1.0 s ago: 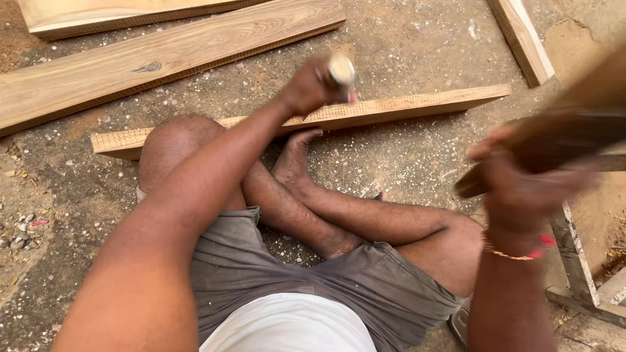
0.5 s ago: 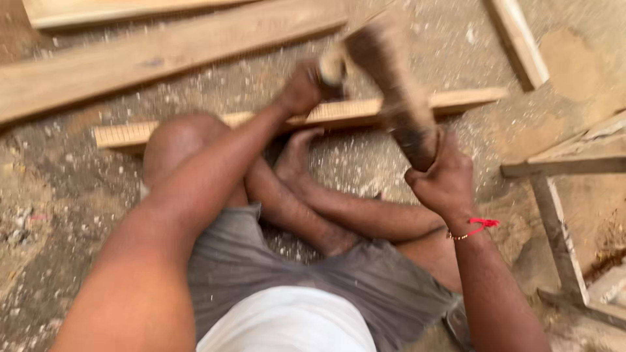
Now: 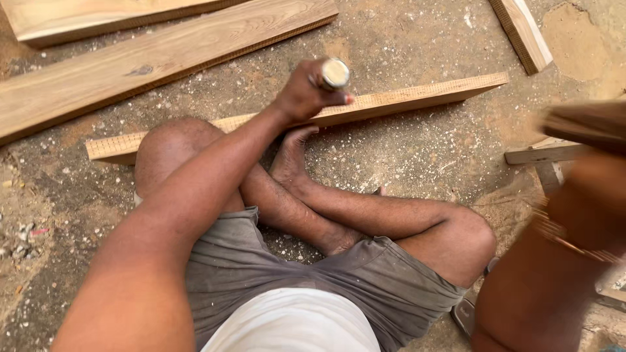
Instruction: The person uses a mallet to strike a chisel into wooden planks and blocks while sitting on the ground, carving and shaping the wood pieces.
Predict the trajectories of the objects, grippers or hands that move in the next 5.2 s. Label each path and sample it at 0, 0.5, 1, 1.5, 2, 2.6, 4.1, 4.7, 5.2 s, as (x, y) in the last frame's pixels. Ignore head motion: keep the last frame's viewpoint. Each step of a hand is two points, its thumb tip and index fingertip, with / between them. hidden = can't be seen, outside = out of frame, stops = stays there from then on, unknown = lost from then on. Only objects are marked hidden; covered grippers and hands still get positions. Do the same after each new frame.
chisel with round wooden handle: (333, 77) (349, 97) (328, 80) (336, 57) (250, 79) (296, 79) (224, 70) (242, 73) (255, 80)
dark wooden mallet: (592, 125) (563, 109) (404, 80) (425, 155) (404, 155) (390, 157) (383, 162) (383, 162) (384, 158)
left hand: (353, 96)/(340, 86) (362, 99)/(356, 95) (353, 95)/(346, 86) (372, 75)/(362, 76) (287, 93)/(272, 93) (331, 94)/(312, 93) (262, 88)/(243, 85) (275, 93)/(260, 86) (282, 95)/(270, 86)
right hand: (538, 109)/(621, 69) (488, 153)/(533, 121) (410, 162)/(439, 118) (395, 203)/(409, 182) (383, 206)/(394, 185) (378, 212)/(390, 183) (368, 212)/(377, 192) stops

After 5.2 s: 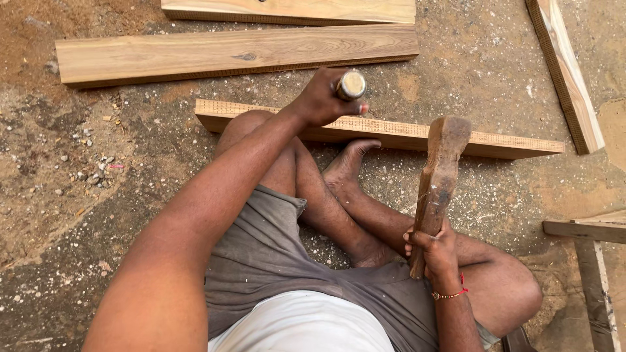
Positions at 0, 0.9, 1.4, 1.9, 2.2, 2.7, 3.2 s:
chisel with round wooden handle: (348, 87) (347, 82) (329, 69) (341, 82) (324, 65) (312, 69) (346, 69)
dark wooden mallet: (437, 188) (597, 136) (435, 107) (576, 141) (429, 109) (427, 149) (420, 160)
left hand: (367, 105)/(358, 96) (364, 104)/(356, 94) (356, 86)/(348, 82) (362, 104)/(352, 95) (349, 83)/(340, 74) (342, 92)/(333, 87) (369, 84)/(358, 85)
right hand: (410, 233)/(422, 218) (546, 118)/outside (416, 182)/(445, 154) (503, 129)/(588, 83) (424, 183)/(449, 152) (408, 212)/(425, 193) (394, 224)/(412, 206)

